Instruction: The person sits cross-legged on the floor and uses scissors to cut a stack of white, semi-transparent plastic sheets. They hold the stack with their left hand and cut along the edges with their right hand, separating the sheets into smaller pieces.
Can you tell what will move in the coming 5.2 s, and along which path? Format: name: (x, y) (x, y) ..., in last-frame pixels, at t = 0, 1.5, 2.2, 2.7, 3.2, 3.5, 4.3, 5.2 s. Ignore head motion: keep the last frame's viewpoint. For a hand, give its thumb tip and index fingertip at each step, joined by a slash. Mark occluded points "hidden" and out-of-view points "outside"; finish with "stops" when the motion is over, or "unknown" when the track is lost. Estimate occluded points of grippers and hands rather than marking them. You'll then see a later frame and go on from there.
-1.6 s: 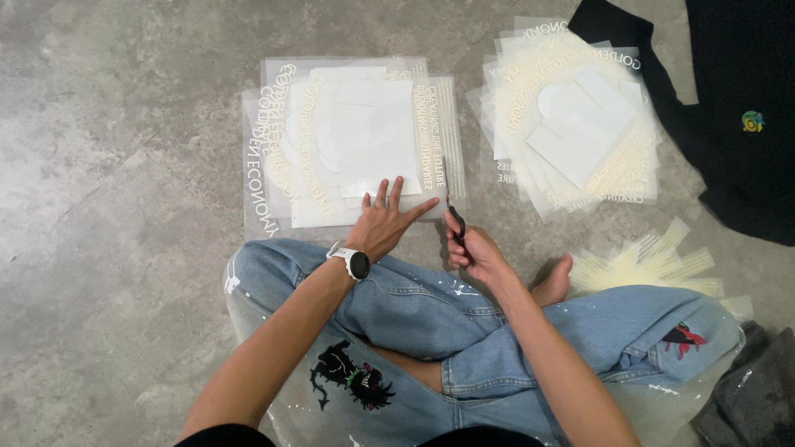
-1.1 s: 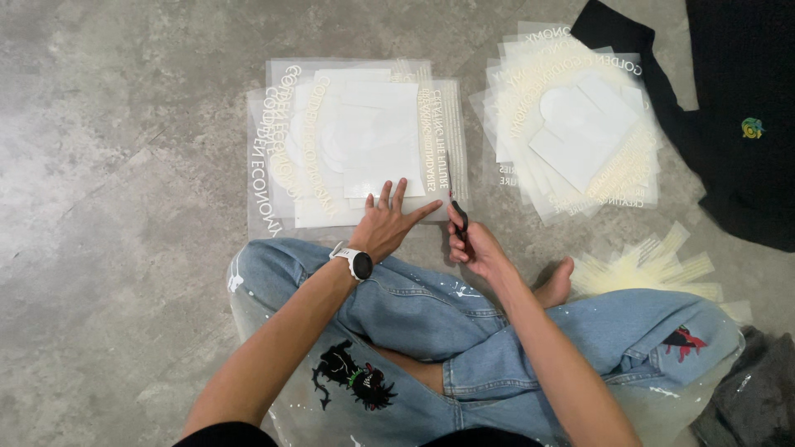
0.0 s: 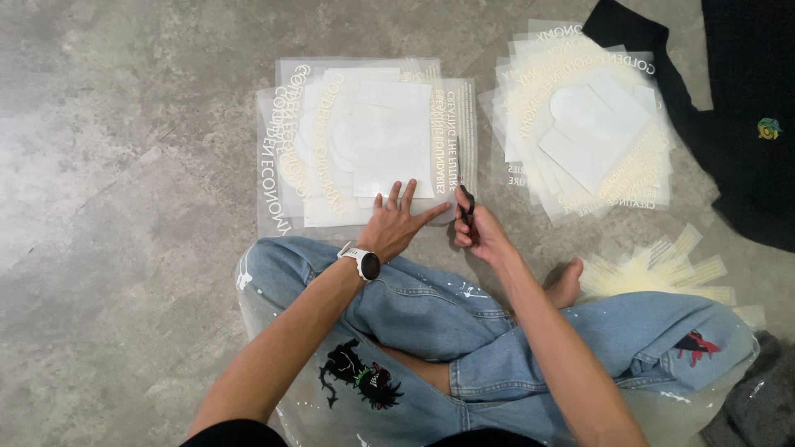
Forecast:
black-handled scissors: (461, 189) (462, 174) (463, 163) (462, 163) (463, 151) (461, 152) (464, 143) (472, 146)
left hand: (413, 220)/(447, 204) (416, 222)/(447, 205) (414, 222)/(449, 206) (414, 222)/(450, 206) (415, 221)/(450, 205) (415, 221)/(451, 205) (415, 222)/(450, 205) (418, 216)/(441, 188)
right hand: (454, 187)/(455, 215) (454, 176)/(453, 199) (456, 162)/(456, 188) (453, 165)/(455, 187) (455, 151)/(456, 179) (454, 154)/(455, 179) (455, 140)/(456, 168) (471, 145)/(470, 176)

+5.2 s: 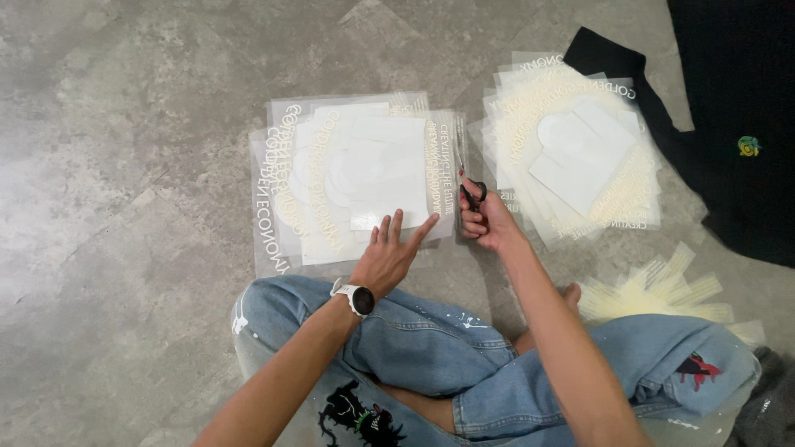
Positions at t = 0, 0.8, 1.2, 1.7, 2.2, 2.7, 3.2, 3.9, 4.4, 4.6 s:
black-handled scissors: (463, 176) (457, 171) (459, 157) (458, 156) (459, 147) (460, 148) (460, 144) (481, 161) (473, 205) (465, 208)
narrow printed plastic strip: hidden hidden hidden hidden hidden hidden (469, 142) (468, 161) (474, 170) (468, 172)
left hand: (413, 247)/(435, 219) (396, 237)/(393, 228) (403, 242)/(400, 239) (410, 249)/(405, 242) (411, 253)/(405, 245) (411, 253)/(404, 245) (412, 254)/(405, 246) (411, 253)/(402, 245) (412, 243)/(400, 249) (411, 234)/(401, 247)
right hand: (463, 176)/(463, 205) (455, 168)/(455, 198) (450, 151)/(450, 181) (446, 149)/(451, 180) (451, 141)/(452, 173) (452, 145)/(453, 174) (455, 139)/(456, 169) (469, 164)/(471, 184) (461, 227)/(483, 225) (470, 237)/(480, 223)

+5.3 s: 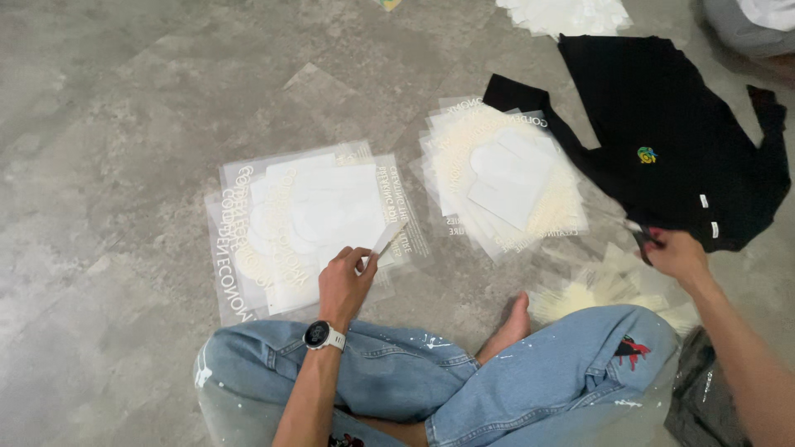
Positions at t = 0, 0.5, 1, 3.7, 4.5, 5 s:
black-handled scissors: (636, 228) (607, 224) (428, 204) outside (415, 227) (431, 225)
translucent printed plastic sheet: (333, 214) (336, 214) (358, 237) (507, 182) stops
translucent printed plastic sheet: hidden hidden (301, 220) (317, 215) (328, 219) (321, 210)
left hand: (374, 258)/(373, 263) (381, 258)/(381, 258) (408, 289)/(407, 281) (394, 283)/(365, 258) (382, 288)/(370, 251) (376, 281)/(364, 246)
right hand: (639, 251)/(646, 247) (602, 246)/(614, 241) (414, 223)/(427, 241) unknown

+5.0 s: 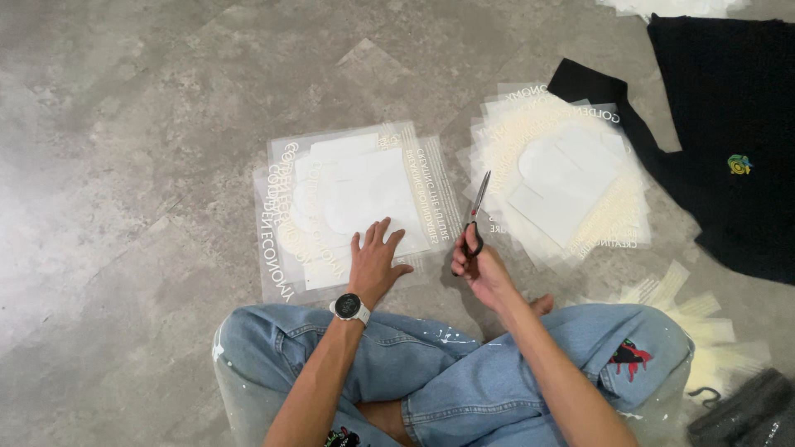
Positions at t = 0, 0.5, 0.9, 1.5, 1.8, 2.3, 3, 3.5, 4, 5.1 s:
black-handled scissors: (473, 221) (794, 335) outside (482, 237) (466, 231) (475, 225) (476, 229) (475, 228) (458, 286) (441, 287)
left hand: (411, 270)/(403, 233) (411, 272)/(402, 234) (410, 274)/(403, 236) (409, 265)/(412, 252) (402, 257)/(399, 264) (401, 270)/(404, 262) (390, 259)/(405, 226) (390, 255)/(397, 229) (397, 252)/(406, 220) (411, 253)/(418, 233)
right hand: (468, 220)/(458, 241) (698, 391)/outside (595, 379)/outside (462, 236)/(463, 259) (447, 237)/(450, 258) (450, 242)/(457, 251) (447, 243)/(449, 244) (445, 239)/(442, 250) (451, 290)/(452, 314) (432, 292)/(438, 315)

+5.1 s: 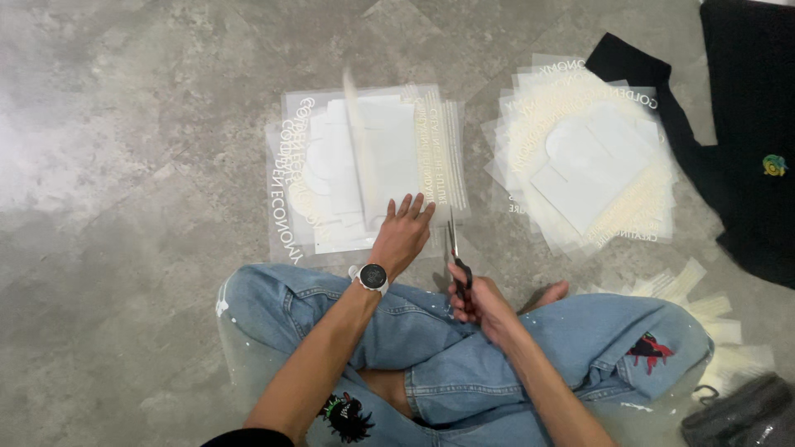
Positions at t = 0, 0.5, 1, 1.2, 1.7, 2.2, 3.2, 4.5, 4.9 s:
black-handled scissors: (456, 261) (454, 249) (455, 249) (455, 244) (454, 236) (453, 232) (452, 217) (450, 198) (451, 200)
translucent printed plastic sheet: (388, 159) (397, 162) (372, 161) stops
right hand: (446, 264)/(449, 289) (444, 253)/(446, 276) (445, 257)/(448, 277) (446, 249)/(447, 272) (446, 239)/(447, 262) (446, 237)/(449, 258) (446, 216)/(448, 237) (442, 196)/(443, 217) (442, 201)/(445, 221)

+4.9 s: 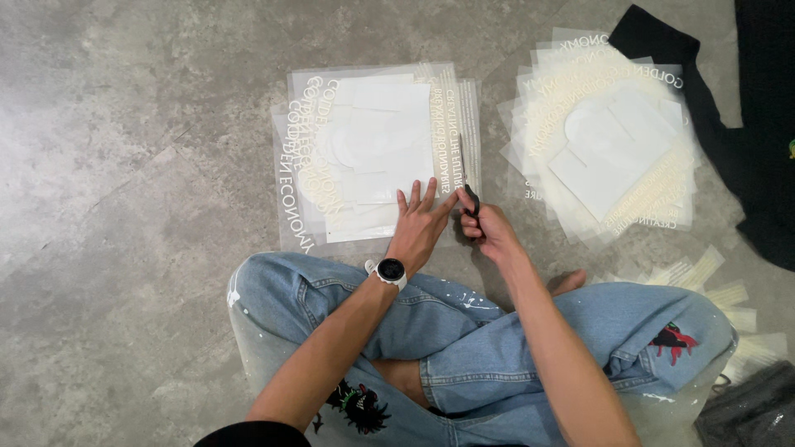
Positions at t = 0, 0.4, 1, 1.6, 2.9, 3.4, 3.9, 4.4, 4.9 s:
black-handled scissors: (466, 184) (466, 174) (466, 170) (465, 162) (467, 139) (468, 138) (469, 127) (472, 114) (489, 121)
right hand: (457, 185)/(459, 206) (458, 173)/(461, 192) (455, 169)/(461, 190) (454, 164)/(465, 189) (456, 136)/(458, 164) (458, 133)/(459, 160) (461, 124)/(459, 151) (464, 108)/(463, 135) (475, 123)/(478, 146)

